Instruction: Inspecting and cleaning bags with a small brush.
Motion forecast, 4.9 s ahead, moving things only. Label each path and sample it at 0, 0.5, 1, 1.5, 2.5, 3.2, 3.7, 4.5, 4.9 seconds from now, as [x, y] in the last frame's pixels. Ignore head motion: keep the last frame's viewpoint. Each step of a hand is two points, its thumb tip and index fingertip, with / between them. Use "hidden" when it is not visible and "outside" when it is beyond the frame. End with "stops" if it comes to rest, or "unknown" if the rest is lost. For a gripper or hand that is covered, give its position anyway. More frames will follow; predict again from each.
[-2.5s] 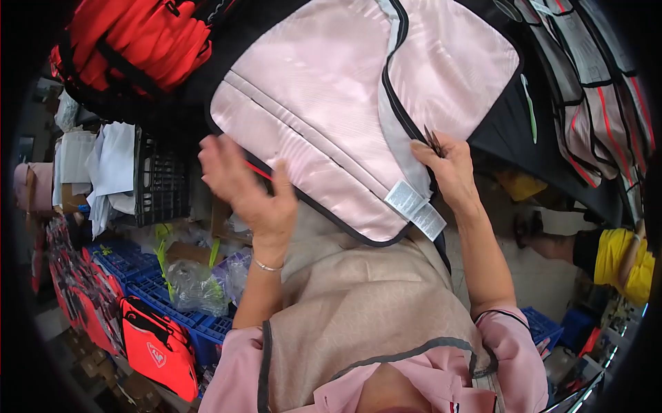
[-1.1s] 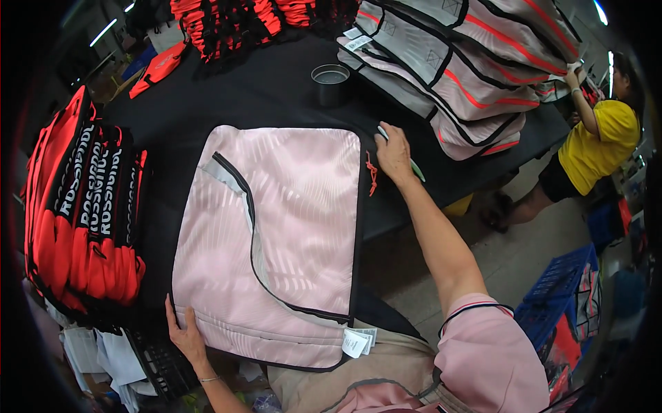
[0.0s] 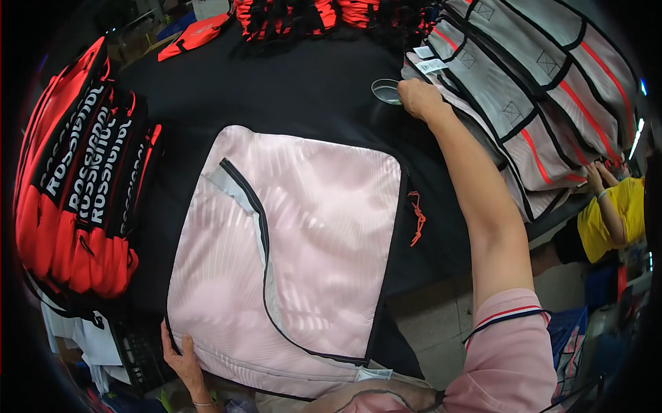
pink inside-out bag with black trim and red interior: [284, 258] [284, 261] [288, 269] [286, 279] [287, 270] [285, 260] [292, 269] [299, 278] [299, 282]
green and white toothbrush: [405, 101] [415, 108] [412, 108] [366, 106] [272, 190] [222, 204] [253, 237] [261, 250] [277, 269]
left hand: [185, 335]/[164, 319] [189, 331]/[170, 314] [200, 335]/[179, 318] [198, 269]/[197, 240] [216, 202]/[207, 196] [216, 209]/[221, 204] [215, 222]/[218, 215] [232, 251]/[236, 255] [226, 248]/[229, 251]
right hand: [404, 91]/[406, 94] [417, 104]/[419, 108] [419, 108]/[421, 109] [383, 115]/[380, 113] [292, 194]/[291, 191] [255, 201]/[258, 197] [290, 235]/[297, 233] [295, 258]/[296, 251] [310, 283]/[310, 279]

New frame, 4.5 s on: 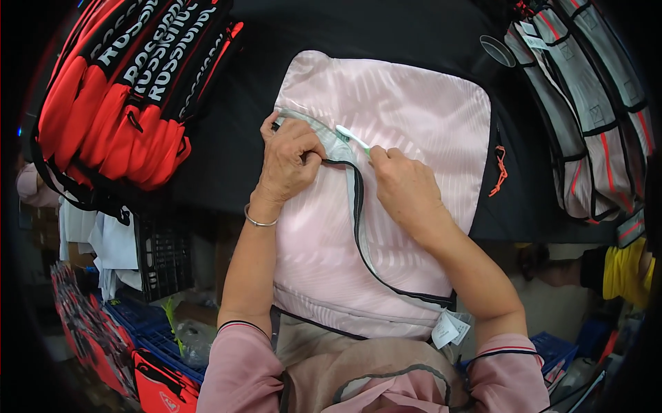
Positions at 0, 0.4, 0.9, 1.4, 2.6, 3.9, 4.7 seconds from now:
pink inside-out bag with black trim and red interior: [378, 196] [377, 200] [366, 207] [365, 204] [360, 218] [349, 232] [349, 211]
green and white toothbrush: [366, 148] [378, 171] [385, 227] [385, 227] [417, 286] [490, 266] [469, 163]
left hand: [312, 151]/[316, 157] [307, 147]/[310, 151] [344, 177]/[370, 173] [331, 189]/[340, 198] [352, 266]/[358, 272] [332, 268]/[354, 262] [261, 262]/[257, 240]
right hand: [383, 173]/[385, 166] [391, 203]/[394, 198] [399, 259]/[401, 236] [401, 262]/[403, 250] [439, 308]/[436, 295] [500, 278]/[500, 266] [452, 184]/[473, 176]

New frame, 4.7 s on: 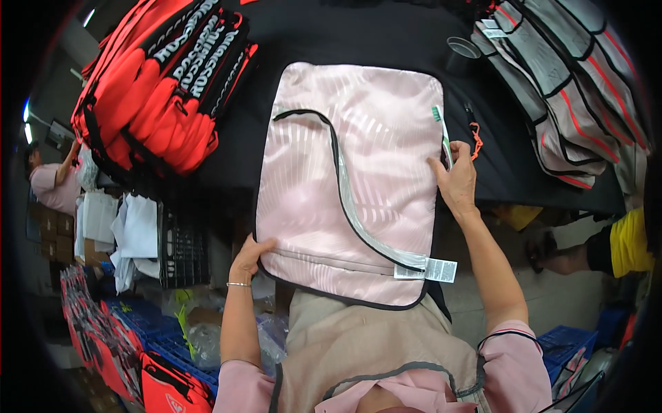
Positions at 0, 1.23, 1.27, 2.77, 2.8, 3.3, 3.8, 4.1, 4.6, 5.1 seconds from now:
pink inside-out bag with black trim and red interior: [350, 186] [318, 43] [331, 94] [341, 166] [343, 165] [351, 200] [356, 194] [358, 192] [359, 185] [358, 183]
green and white toothbrush: [445, 136] [479, 113] [481, 114] [414, 210] [405, 222] [468, 145] [421, 146] [357, 118] [346, 116] [340, 123]
left hand: [275, 240]/[271, 226] [232, 132]/[232, 96] [263, 139]/[266, 112] [210, 170]/[214, 149] [200, 148]/[207, 127] [329, 121]/[317, 88] [304, 123]/[309, 100] [321, 111]/[324, 98] [328, 111]/[329, 102] [327, 112]/[329, 105]
right hand: [433, 156]/[450, 148] [468, 126]/[470, 125] [470, 128]/[471, 126] [400, 225]/[406, 224] [391, 244]/[396, 242] [454, 176]/[455, 161] [427, 157]/[422, 148] [365, 133]/[363, 115] [356, 140]/[354, 115] [351, 147]/[350, 129]

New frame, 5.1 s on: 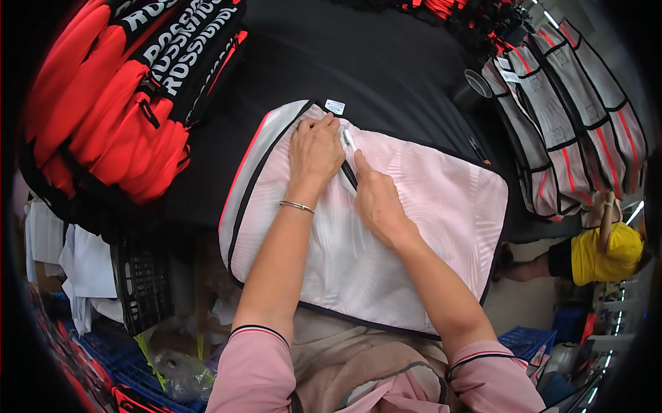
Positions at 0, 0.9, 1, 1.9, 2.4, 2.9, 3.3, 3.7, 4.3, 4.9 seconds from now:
pink inside-out bag with black trim and red interior: [364, 219] [364, 224] [368, 224] [367, 227] [368, 229] [377, 233] [377, 237] [373, 238] [372, 237] [385, 240]
green and white toothbrush: [353, 148] [363, 193] [366, 169] [377, 226] [384, 226] [389, 227] [389, 241] [407, 253] [432, 292] [426, 276]
left hand: [336, 132]/[336, 121] [321, 156]/[328, 121] [326, 153]/[333, 118] [309, 217]/[321, 217] [312, 215]/[322, 218] [308, 212]/[320, 215] [303, 213]/[316, 213] [293, 222]/[307, 220] [294, 228]/[308, 225] [393, 300]/[402, 301]
right hand: [364, 179]/[362, 156] [395, 220]/[377, 196] [390, 193]/[376, 167] [413, 248]/[390, 222] [424, 241]/[391, 221] [424, 250]/[401, 223] [423, 268]/[401, 238] [435, 282]/[419, 255] [453, 319]/[445, 293] [439, 312]/[437, 281]

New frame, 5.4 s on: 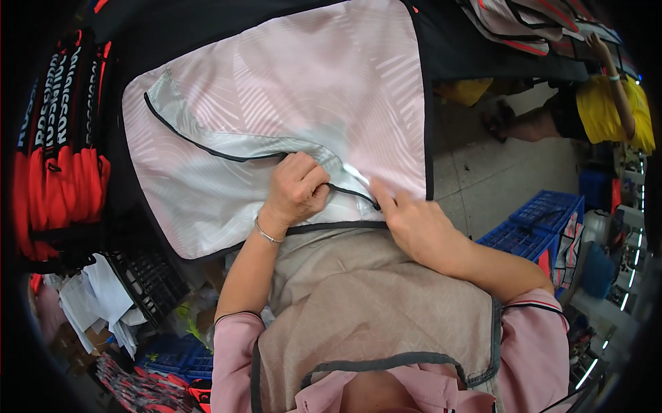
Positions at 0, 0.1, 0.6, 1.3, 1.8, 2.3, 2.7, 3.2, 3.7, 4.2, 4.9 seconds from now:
pink inside-out bag with black trim and red interior: [281, 126] [280, 126] [284, 128] [288, 124] [290, 123] [287, 122] [287, 122] [289, 123] [287, 124] [262, 137] [254, 146]
green and white toothbrush: [365, 180] [375, 195] [389, 190] [382, 179] [390, 198] [397, 213] [377, 177] [391, 212] [401, 181] [418, 66] outside
left hand: [319, 181]/[321, 181] [317, 182]/[318, 183] [343, 227]/[358, 201] [361, 197]/[364, 195] [361, 198]/[360, 199] [356, 196]/[356, 198] [357, 195]/[357, 196] [356, 196]/[356, 196] [356, 197]/[356, 196] [324, 230]/[326, 224] [241, 273]/[238, 272]
right hand: [399, 215]/[386, 179] [407, 232]/[392, 194] [420, 225]/[402, 188] [406, 219]/[397, 183] [412, 237]/[401, 198] [425, 245]/[410, 207] [402, 206]/[388, 173] [413, 246]/[401, 207] [425, 214]/[408, 180] [433, 108]/[417, 65] outside

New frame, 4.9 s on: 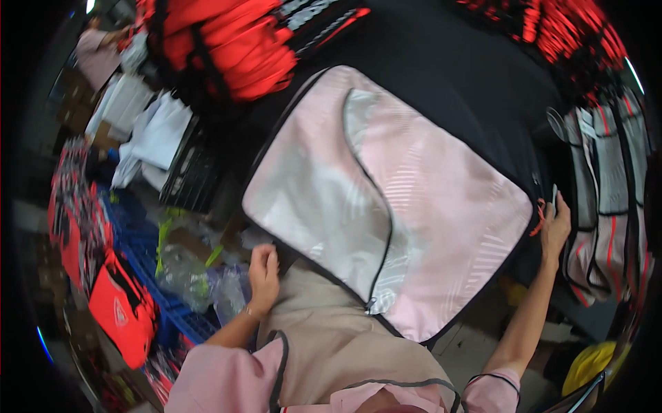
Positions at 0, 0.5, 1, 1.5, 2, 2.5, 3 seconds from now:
pink inside-out bag with black trim and red interior: [381, 201] [392, 187] [404, 212] [421, 213] [394, 82] [388, 149] [437, 155]
green and white toothbrush: [554, 198] hidden hidden hidden hidden [556, 221] [556, 221]
left hand: [277, 257]/[274, 253] [313, 223]/[318, 215] [331, 217]/[337, 211] [301, 176]/[320, 168] [267, 190]/[245, 142] [320, 277]/[301, 259] [424, 156]/[409, 155]
right hand: [552, 204]/[559, 192] [295, 249]/[320, 219] [340, 207]/[370, 207] [310, 208]/[335, 199] unknown

